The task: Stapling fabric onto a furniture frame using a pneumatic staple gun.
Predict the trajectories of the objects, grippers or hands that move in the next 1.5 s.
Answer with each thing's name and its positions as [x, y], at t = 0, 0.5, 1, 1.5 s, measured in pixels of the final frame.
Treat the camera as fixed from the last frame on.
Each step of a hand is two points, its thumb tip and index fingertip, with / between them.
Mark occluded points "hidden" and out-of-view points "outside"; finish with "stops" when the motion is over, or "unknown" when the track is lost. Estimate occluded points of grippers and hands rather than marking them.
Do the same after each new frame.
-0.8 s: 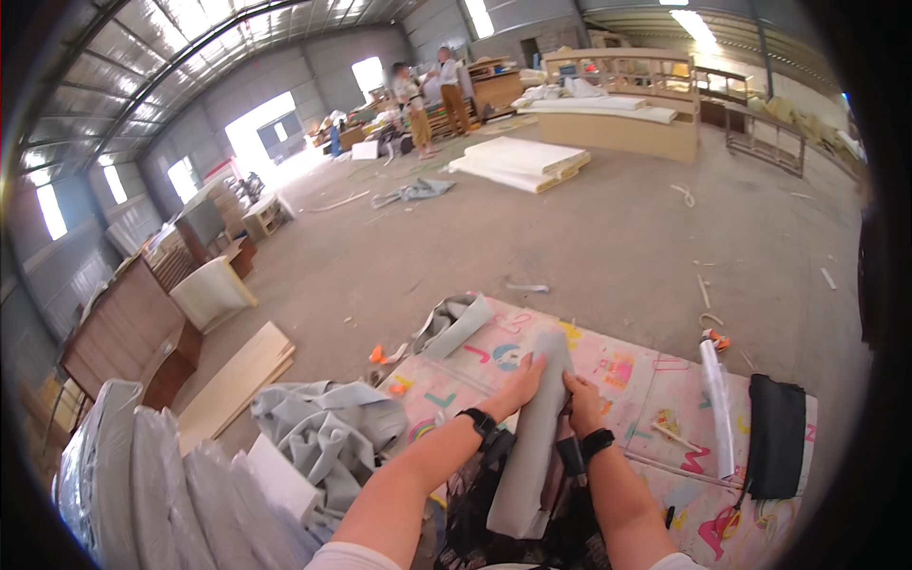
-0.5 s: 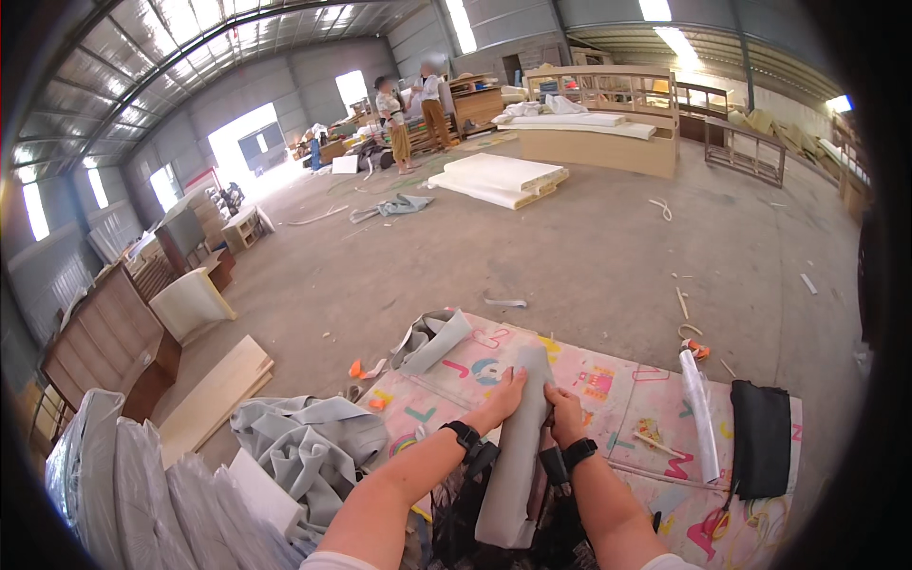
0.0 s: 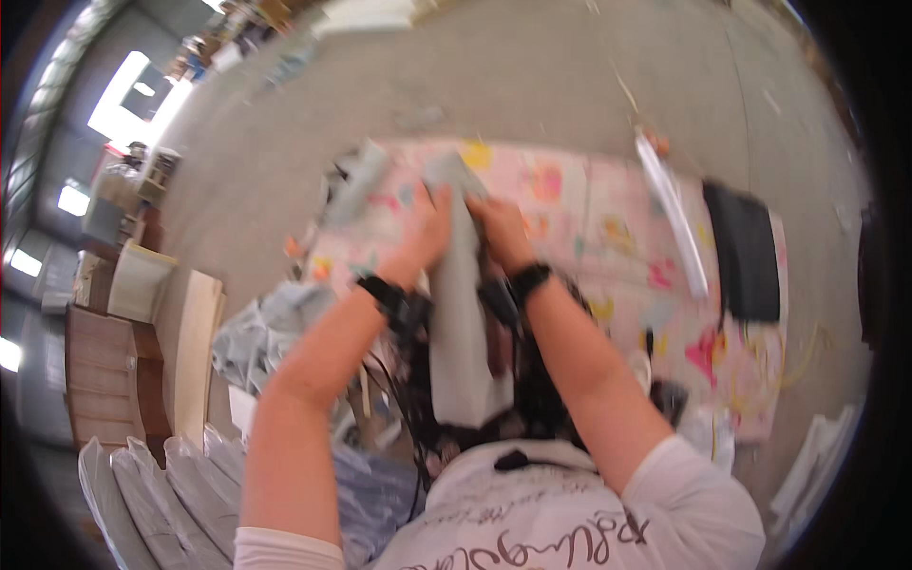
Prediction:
left hand: [476, 194]/[453, 181] [448, 189]/[447, 196] [476, 206]/[435, 183] [482, 205]/[444, 184]

